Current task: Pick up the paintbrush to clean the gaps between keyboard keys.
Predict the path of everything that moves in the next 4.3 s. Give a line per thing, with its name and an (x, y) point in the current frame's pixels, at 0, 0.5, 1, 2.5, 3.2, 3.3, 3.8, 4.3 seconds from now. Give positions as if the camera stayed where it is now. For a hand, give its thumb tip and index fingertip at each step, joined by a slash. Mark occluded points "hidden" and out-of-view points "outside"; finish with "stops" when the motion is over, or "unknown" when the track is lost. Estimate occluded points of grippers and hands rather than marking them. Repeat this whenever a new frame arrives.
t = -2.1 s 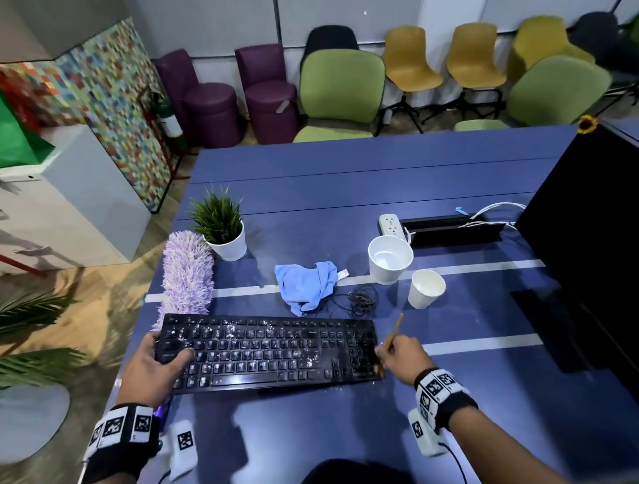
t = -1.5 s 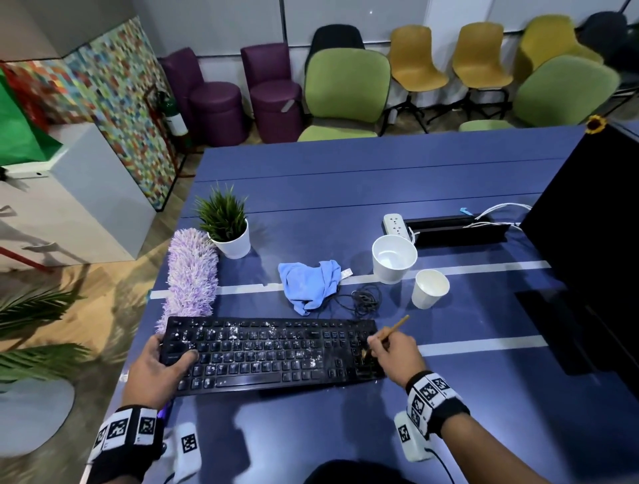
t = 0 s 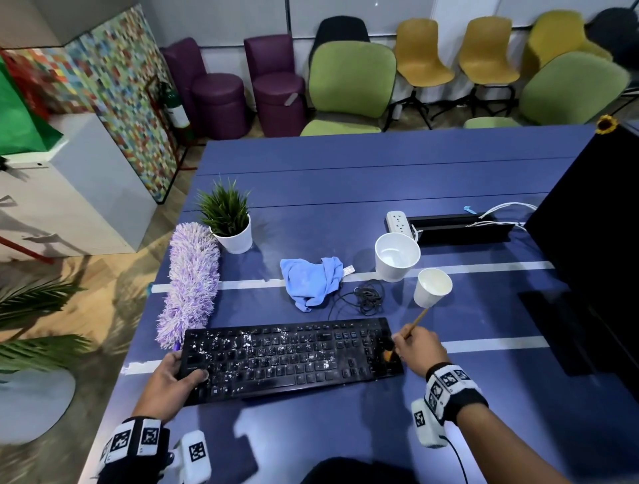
black keyboard: (292, 359) (298, 366) (316, 356) (315, 348) stops
wooden paintbrush: (407, 331) (386, 339) (355, 381) (382, 365) (368, 373) (384, 360) (394, 355) (413, 348)
left hand: (204, 374)/(197, 360) (217, 400)/(204, 377) (238, 392)/(220, 372) (236, 376)/(220, 356) stops
right hand: (395, 332)/(398, 345) (380, 330)/(379, 339) (345, 380)/(339, 377) (369, 364)/(369, 370) (355, 369)/(351, 372) (371, 358)/(370, 363) (380, 352)/(377, 357) (399, 347)/(398, 350)

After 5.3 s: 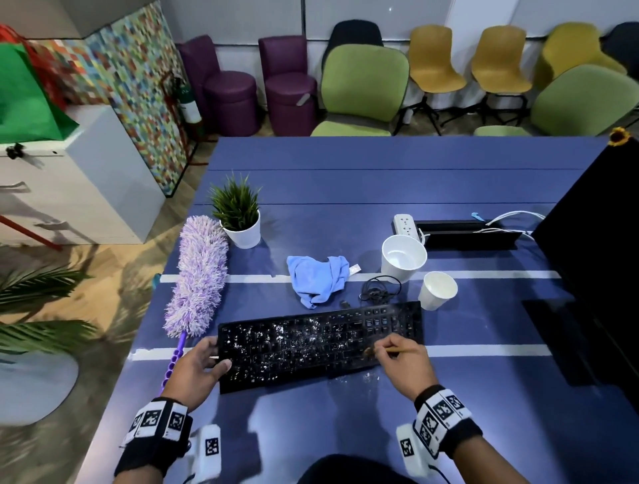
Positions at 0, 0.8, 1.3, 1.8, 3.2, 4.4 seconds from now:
wooden paintbrush: (389, 350) (306, 379) (268, 379) (255, 383) (265, 375) (347, 365)
right hand: (379, 349)/(378, 356) (292, 376)/(287, 379) (251, 382)/(247, 379) (242, 386)/(234, 385) (254, 373)/(248, 374) (339, 364)/(332, 363)

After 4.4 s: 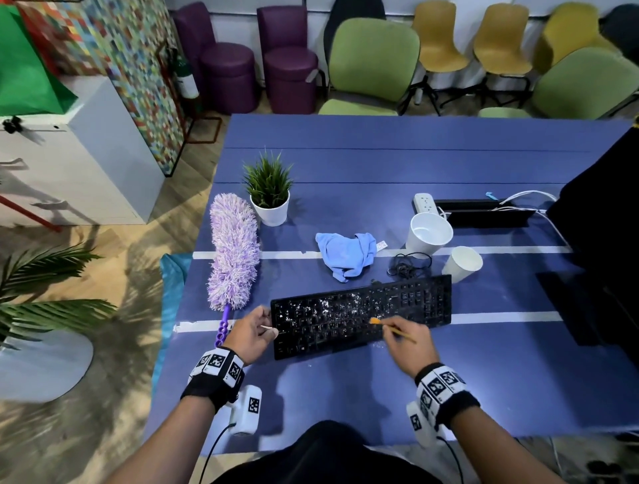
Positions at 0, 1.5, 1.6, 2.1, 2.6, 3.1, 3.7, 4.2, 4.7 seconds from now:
wooden paintbrush: (393, 329) (331, 356) (300, 372) (331, 357) (387, 329) (421, 321) (412, 317) (416, 314) (401, 304)
left hand: (275, 332)/(276, 318) (275, 337)/(274, 325) (275, 338)/(274, 327) (276, 338)/(274, 324) (270, 334)/(270, 324) (273, 329)/(271, 315) (273, 324)/(275, 310) (268, 329)/(273, 313) (266, 342)/(273, 329)
right hand: (386, 329)/(379, 328) (323, 354)/(317, 355) (291, 369)/(283, 369) (324, 355)/(319, 355) (378, 327)/(374, 330) (412, 321)/(408, 322) (400, 316)/(395, 317) (407, 312)/(403, 313) (389, 309)/(386, 310)

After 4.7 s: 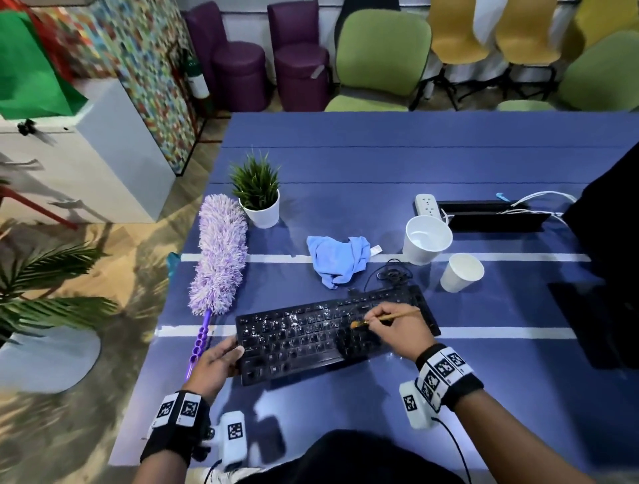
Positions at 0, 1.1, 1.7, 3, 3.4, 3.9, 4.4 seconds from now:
black keyboard: (336, 334) (327, 345) (328, 343) (331, 332) (331, 333) (334, 336) (332, 357)
wooden paintbrush: (384, 317) (369, 300) (371, 302) (400, 318) (411, 321) (396, 310) (336, 317)
left hand: (241, 352)/(249, 338) (228, 357)/(234, 339) (227, 357)/(232, 345) (231, 342)/(236, 320) (232, 341)/(237, 319) (234, 344)/(244, 328) (230, 363)/(239, 342)
right hand: (371, 322)/(367, 323) (358, 301)/(356, 310) (361, 303)/(360, 313) (386, 316)/(383, 324) (398, 321)/(397, 332) (382, 310)/(382, 318) (329, 324)/(329, 331)

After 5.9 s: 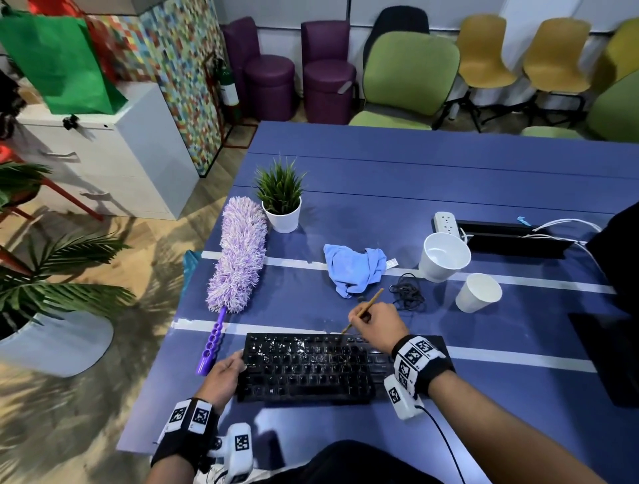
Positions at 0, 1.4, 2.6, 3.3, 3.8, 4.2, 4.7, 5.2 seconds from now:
wooden paintbrush: (362, 311) (367, 330) (334, 333) (346, 323) (323, 332) (317, 320) (313, 315) (315, 310)
right hand: (354, 316)/(357, 329) (355, 336)/(356, 343) (325, 340)/(329, 348) (335, 327)/(342, 338) (314, 341)/(317, 348) (310, 323)/(317, 336) (307, 321)/(309, 331) (308, 317)/(313, 328)

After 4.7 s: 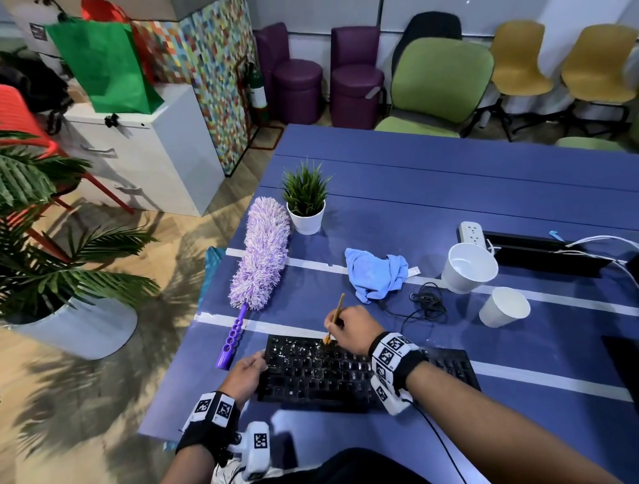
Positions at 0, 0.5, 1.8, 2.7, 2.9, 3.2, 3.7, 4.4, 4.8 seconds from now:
wooden paintbrush: (333, 318) (336, 313) (300, 315) (303, 310) (304, 313) (300, 313) (302, 319) (315, 331) (333, 324)
left hand: (265, 364)/(282, 357) (265, 363)/(281, 359) (272, 363)/(278, 357) (274, 362)/(281, 356) (274, 362)/(281, 356) (274, 363)/(281, 356) (274, 364)/(282, 354) (270, 367)/(269, 353) (273, 367)/(282, 358)
right hand: (327, 323)/(329, 334) (328, 320)/(332, 331) (290, 321)/(290, 328) (293, 316)/(292, 323) (295, 318)/(295, 325) (288, 321)/(289, 330) (288, 326)/(295, 336) (307, 332)/(312, 343) (323, 329)/(324, 339)

